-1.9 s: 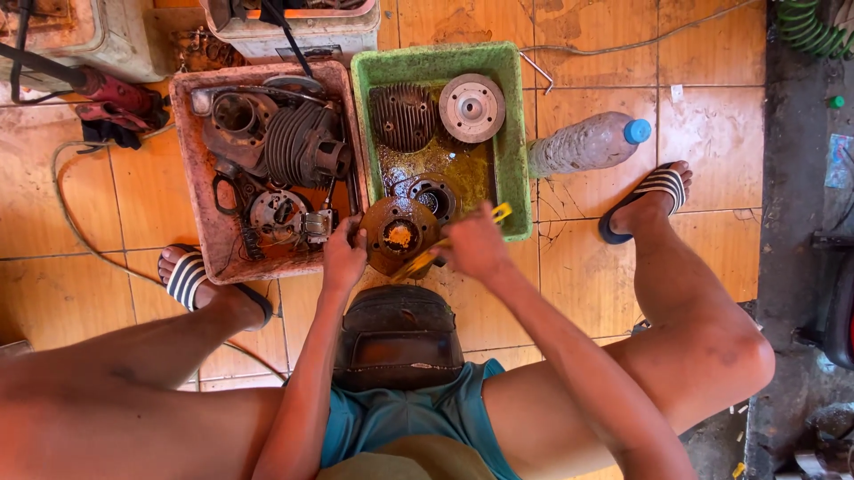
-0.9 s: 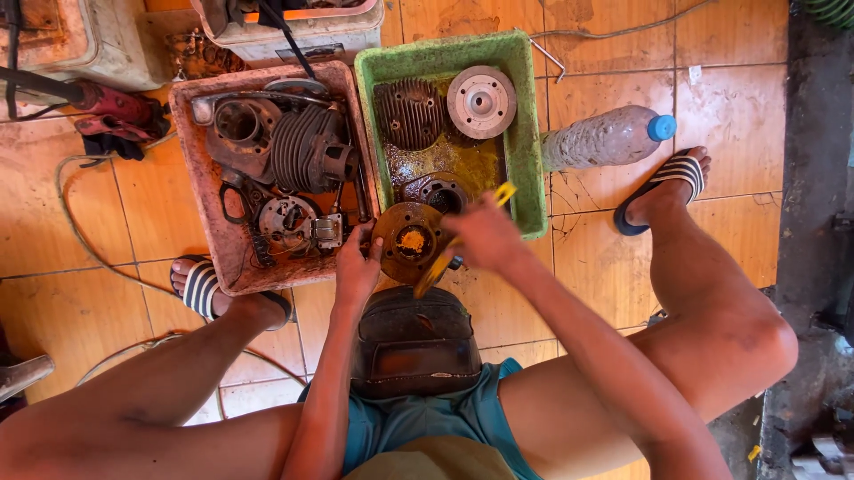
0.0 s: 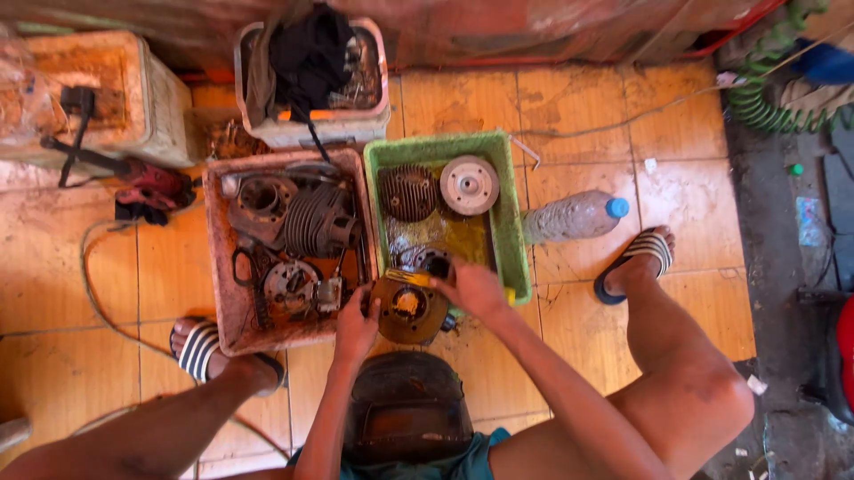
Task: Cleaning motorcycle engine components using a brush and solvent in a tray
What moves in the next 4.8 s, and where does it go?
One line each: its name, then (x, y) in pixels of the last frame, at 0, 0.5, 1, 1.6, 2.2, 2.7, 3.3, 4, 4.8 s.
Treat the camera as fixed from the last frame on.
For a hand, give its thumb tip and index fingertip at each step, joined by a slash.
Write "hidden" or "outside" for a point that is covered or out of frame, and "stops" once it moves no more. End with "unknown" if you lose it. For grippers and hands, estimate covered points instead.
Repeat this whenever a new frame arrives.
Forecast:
yellow-handled brush: (450, 285) (460, 302) (454, 298) (457, 306) (465, 290) (453, 297) (481, 301) (439, 279) (444, 285)
left hand: (376, 297)/(370, 284) (377, 302)/(371, 288) (378, 301)/(371, 286) (374, 302)/(368, 286) (376, 304)/(370, 285) (374, 305)/(368, 286) (375, 305)/(368, 287) (353, 311)/(353, 298) (351, 316)/(348, 307)
right hand: (431, 286)/(454, 275) (445, 303)/(474, 324) (444, 295)/(466, 314) (447, 305)/(470, 325) (451, 293)/(466, 292) (440, 301)/(455, 308) (461, 306)/(485, 318) (416, 284)/(444, 290) (422, 285)/(453, 292)

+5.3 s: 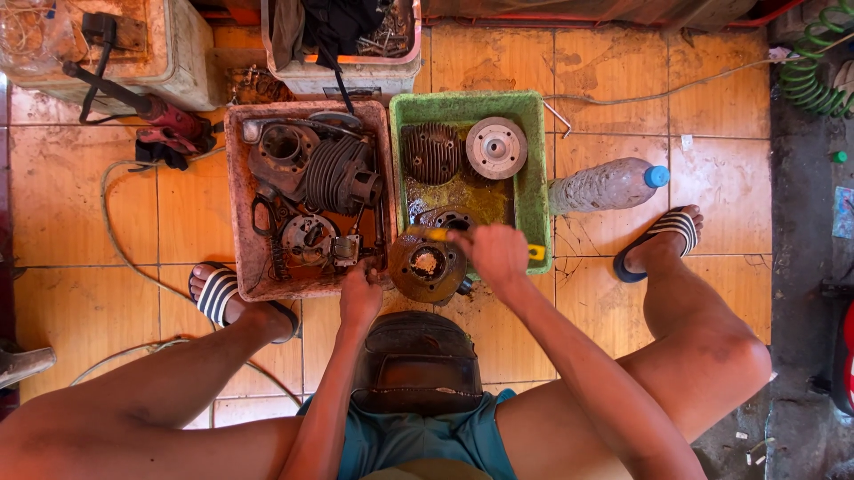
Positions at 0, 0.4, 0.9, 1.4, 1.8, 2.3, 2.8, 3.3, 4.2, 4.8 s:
yellow-handled brush: (475, 241) (472, 241) (470, 241) (478, 245) (491, 249) (501, 253) (484, 239) (477, 249) (480, 265) (468, 257)
left hand: (372, 269)/(366, 260) (377, 267)/(368, 260) (395, 263)/(384, 256) stops
right hand: (453, 236)/(485, 256) (450, 240)/(473, 244) (446, 237)/(471, 252) (459, 243)/(482, 254) (472, 246)/(502, 261) (487, 245)/(507, 261) (462, 236)/(488, 248) (457, 245)/(479, 255) (465, 253)/(494, 288) (460, 254)/(481, 286)

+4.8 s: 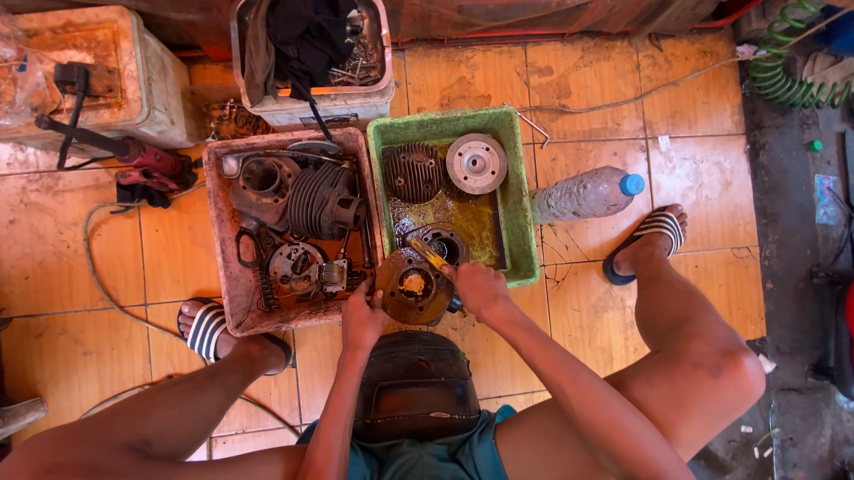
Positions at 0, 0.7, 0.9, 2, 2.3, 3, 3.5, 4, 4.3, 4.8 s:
yellow-handled brush: (451, 273) (447, 271) (467, 282) (495, 289) (492, 302) (499, 295) (492, 267) (458, 289) (471, 279) (454, 289)
right hand: (443, 272)/(467, 301) (437, 275)/(460, 290) (451, 271)/(478, 298) (471, 278)/(497, 297) (479, 291)/(499, 316) (479, 294)/(501, 309) (474, 277)/(495, 272) (439, 303)/(463, 295) (453, 295)/(480, 291) (436, 305)/(455, 292)

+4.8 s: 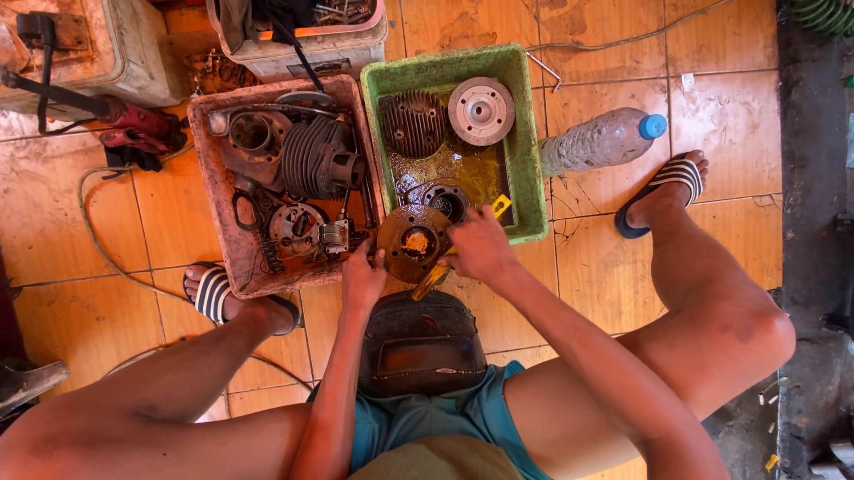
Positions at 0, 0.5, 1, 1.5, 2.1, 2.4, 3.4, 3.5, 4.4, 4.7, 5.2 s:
yellow-handled brush: (460, 248) (485, 222) (474, 234) (454, 252) (478, 231) (479, 230) (476, 237) (486, 228) (459, 250) (465, 242) (457, 242)
right hand: (443, 265)/(462, 251) (472, 240)/(490, 227) (456, 253)/(474, 236) (438, 269)/(453, 251) (460, 248)/(479, 232) (462, 248)/(482, 226) (460, 253)/(478, 241) (470, 243)/(488, 229) (444, 269)/(456, 249) (454, 262)/(463, 241) (444, 259)/(457, 240)

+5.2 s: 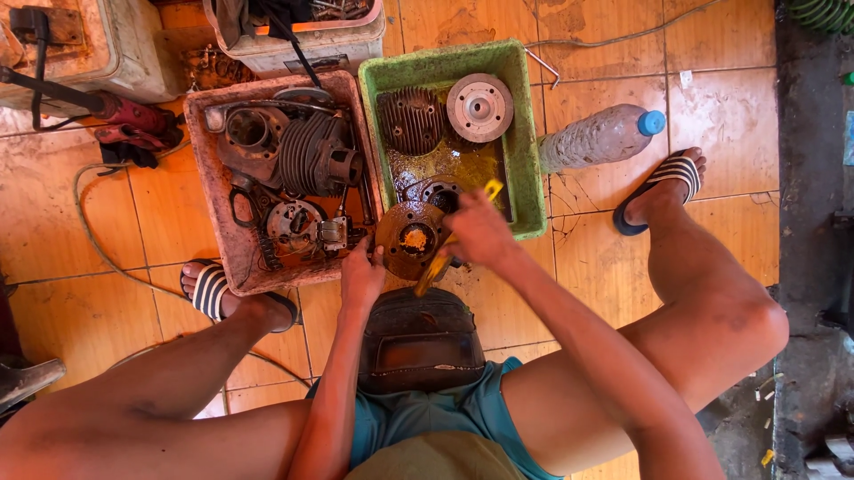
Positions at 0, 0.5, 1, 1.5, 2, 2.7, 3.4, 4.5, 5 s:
yellow-handled brush: (456, 239) (478, 219) (473, 229) (459, 246) (479, 220) (457, 245) (452, 251) (450, 254) (473, 221)
right hand: (443, 256)/(456, 237) (468, 232)/(478, 211) (459, 248)/(473, 229) (446, 265)/(457, 246) (464, 235)/(480, 219) (445, 260)/(460, 241) (440, 269)/(451, 251) (440, 272)/(448, 253) (461, 238)/(474, 219)

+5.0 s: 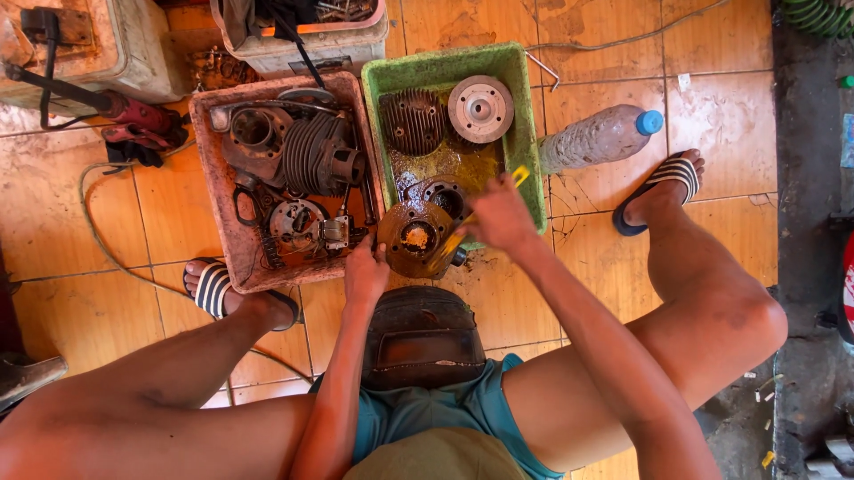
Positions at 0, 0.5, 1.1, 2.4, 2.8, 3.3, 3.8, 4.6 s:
yellow-handled brush: (475, 220) (475, 226) (477, 219) (461, 240) (464, 236) (460, 242) (474, 224) (485, 215)
right hand: (464, 236)/(476, 218) (462, 243)/(472, 227) (465, 237)/(477, 217) (451, 260)/(461, 238) (453, 254)/(464, 236) (448, 259)/(460, 240) (458, 239)/(473, 222) (476, 229)/(490, 211)

